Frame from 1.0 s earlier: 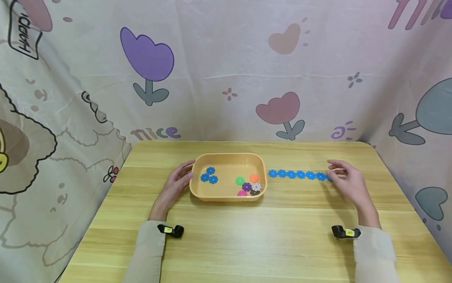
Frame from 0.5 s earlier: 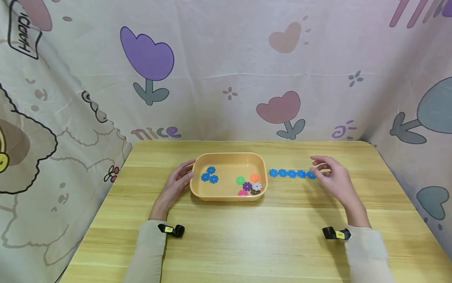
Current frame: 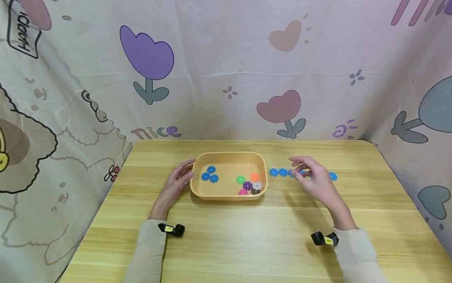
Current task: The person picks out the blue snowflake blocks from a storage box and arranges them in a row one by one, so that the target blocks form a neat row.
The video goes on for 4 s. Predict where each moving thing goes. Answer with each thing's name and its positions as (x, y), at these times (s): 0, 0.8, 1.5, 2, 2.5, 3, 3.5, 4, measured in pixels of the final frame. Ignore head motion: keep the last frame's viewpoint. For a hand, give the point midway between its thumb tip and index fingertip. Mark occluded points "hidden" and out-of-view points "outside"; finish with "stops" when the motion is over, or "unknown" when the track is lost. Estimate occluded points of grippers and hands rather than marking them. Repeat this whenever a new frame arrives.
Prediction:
right hand: (288, 167) (246, 166) (220, 166) (212, 173) (208, 179) (210, 182) (209, 183) (208, 179)

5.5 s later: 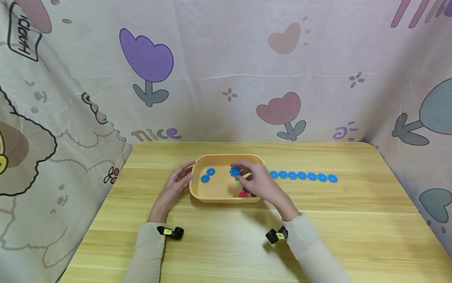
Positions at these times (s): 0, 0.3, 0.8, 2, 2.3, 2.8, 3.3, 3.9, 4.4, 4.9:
blue snowflake block: (235, 171) (242, 173) (259, 174) (306, 166) (314, 166) (333, 166) (344, 173) (346, 179) stops
right hand: (228, 174) (236, 175) (254, 176) (302, 168) (312, 167) (332, 167) (341, 173) (344, 179) stops

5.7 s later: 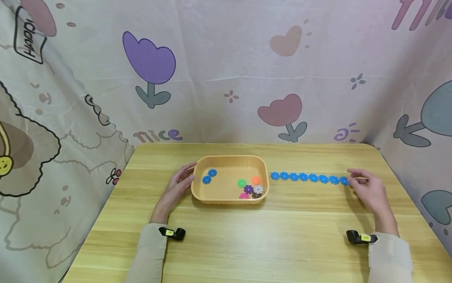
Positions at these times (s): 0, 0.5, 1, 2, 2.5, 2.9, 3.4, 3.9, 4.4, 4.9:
right hand: (347, 176) (337, 170) (320, 167) (272, 178) (242, 177) (223, 172) (206, 174) (200, 179) (202, 184) (205, 182)

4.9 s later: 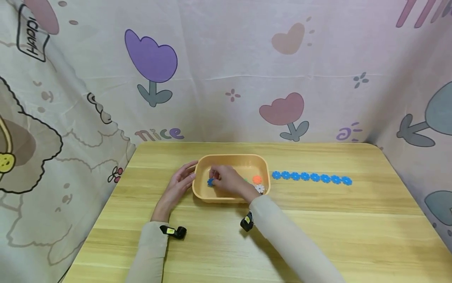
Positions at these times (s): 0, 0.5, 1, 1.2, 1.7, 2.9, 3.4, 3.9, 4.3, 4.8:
blue snowflake block: (211, 182) (219, 176) (231, 171) (239, 169) (259, 167) (299, 165) (317, 163) (338, 165) (350, 172) (360, 178)
right hand: (206, 181) (213, 175) (225, 170) (233, 169) (252, 168) (296, 167) (314, 165) (337, 166) (348, 171) (358, 179)

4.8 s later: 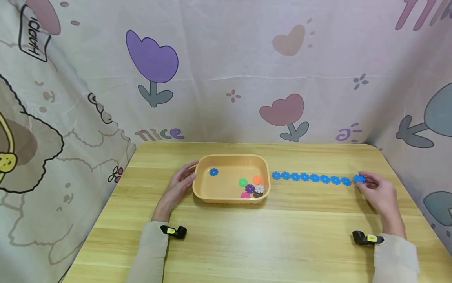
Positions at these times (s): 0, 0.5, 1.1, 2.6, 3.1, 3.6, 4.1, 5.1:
right hand: (358, 179) (357, 181) (356, 182) (324, 168) (292, 171) (256, 173) (231, 169) (210, 173)

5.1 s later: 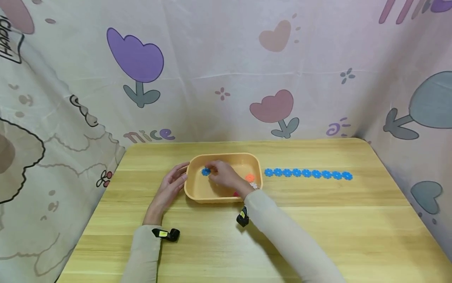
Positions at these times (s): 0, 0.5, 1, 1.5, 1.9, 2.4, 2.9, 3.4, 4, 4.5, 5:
blue snowflake block: (206, 171) (204, 174) (203, 181) (200, 185) (199, 193) (201, 187) (205, 177) (213, 174) (222, 176) (238, 176) (253, 172)
right hand: (202, 173) (200, 177) (199, 182) (199, 185) (194, 193) (197, 186) (199, 178) (205, 177) (217, 178) (234, 178) (249, 175)

